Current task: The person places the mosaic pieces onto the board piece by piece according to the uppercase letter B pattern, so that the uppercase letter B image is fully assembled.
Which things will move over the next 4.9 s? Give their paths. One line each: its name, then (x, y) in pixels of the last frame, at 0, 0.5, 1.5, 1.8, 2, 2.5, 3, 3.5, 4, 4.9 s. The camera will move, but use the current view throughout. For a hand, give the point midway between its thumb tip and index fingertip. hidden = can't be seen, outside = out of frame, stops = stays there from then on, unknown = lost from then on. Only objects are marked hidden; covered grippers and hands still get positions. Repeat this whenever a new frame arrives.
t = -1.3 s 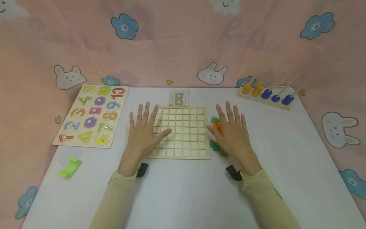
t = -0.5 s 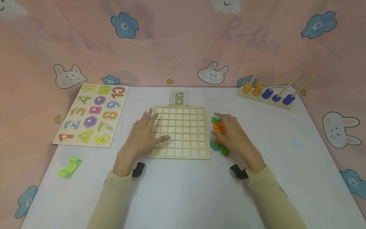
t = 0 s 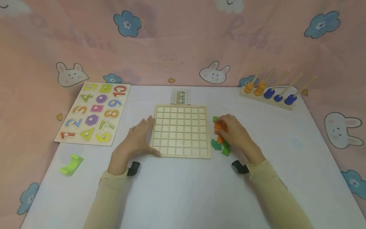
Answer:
orange square tile: (218, 125) (218, 125) (204, 120) (188, 119) (180, 117) (173, 115) stops
light green square tile: (216, 119) (216, 119) (216, 119) (216, 119) (216, 119) (216, 119) (216, 119) (216, 119) (216, 119) (209, 116)
right hand: (220, 127) (220, 126) (207, 120) (193, 118) (187, 116) (179, 114) (181, 114) (194, 120) (220, 119) (213, 116)

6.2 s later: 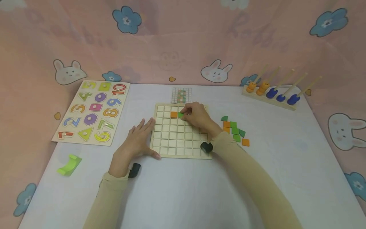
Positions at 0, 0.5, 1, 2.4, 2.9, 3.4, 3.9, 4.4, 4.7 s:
dark green quarter-circle tile: (225, 118) (225, 118) (225, 118) (207, 111) (190, 115) stops
right hand: (186, 116) (192, 117) (218, 117) (212, 112) (196, 114) (194, 115) (194, 116) (201, 116) (216, 118)

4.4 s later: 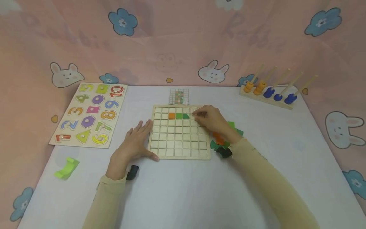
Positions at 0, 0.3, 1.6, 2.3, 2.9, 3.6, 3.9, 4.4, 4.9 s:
light green square tile: (232, 125) hidden (233, 125) (207, 118) (181, 121) (171, 122) stops
right hand: (199, 116) (214, 118) (233, 125) (211, 116) (187, 119) (177, 120) (178, 121) (178, 122) (193, 122)

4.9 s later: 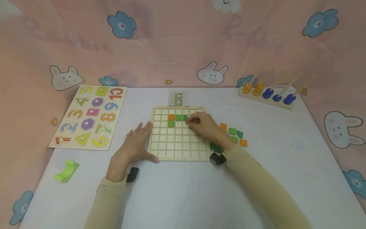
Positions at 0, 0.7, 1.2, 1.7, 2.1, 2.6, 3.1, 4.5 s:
orange square tile: (223, 127) (223, 127) (223, 126) (204, 120) (191, 122) (185, 124) stops
right hand: (192, 124) (223, 126) (223, 126) (207, 119) (196, 121) (191, 122) (191, 123) (214, 133)

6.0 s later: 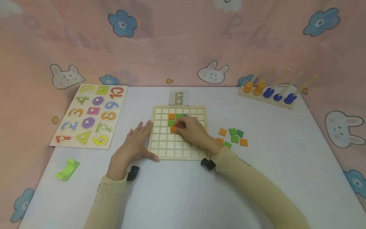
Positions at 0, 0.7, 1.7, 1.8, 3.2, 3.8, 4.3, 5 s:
light green square tile: (233, 132) (233, 132) (233, 132) (233, 132) (232, 129) (226, 129) (202, 126) (181, 128)
right hand: (179, 129) (177, 129) (183, 131) (188, 131) (233, 133) (229, 129) (207, 125) (187, 127)

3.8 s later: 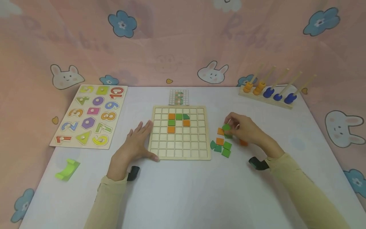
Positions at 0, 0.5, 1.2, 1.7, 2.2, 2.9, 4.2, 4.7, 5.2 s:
light green square tile: (226, 128) (202, 126) (181, 128) stops
dark green quarter-circle tile: (213, 145) (213, 145) (213, 145) (213, 145) (213, 145) (213, 145) (224, 140) (225, 140) (213, 136)
right hand: (229, 129) (207, 125) (187, 127) (184, 129) (194, 128) (219, 128) (218, 145) (224, 142) (216, 135)

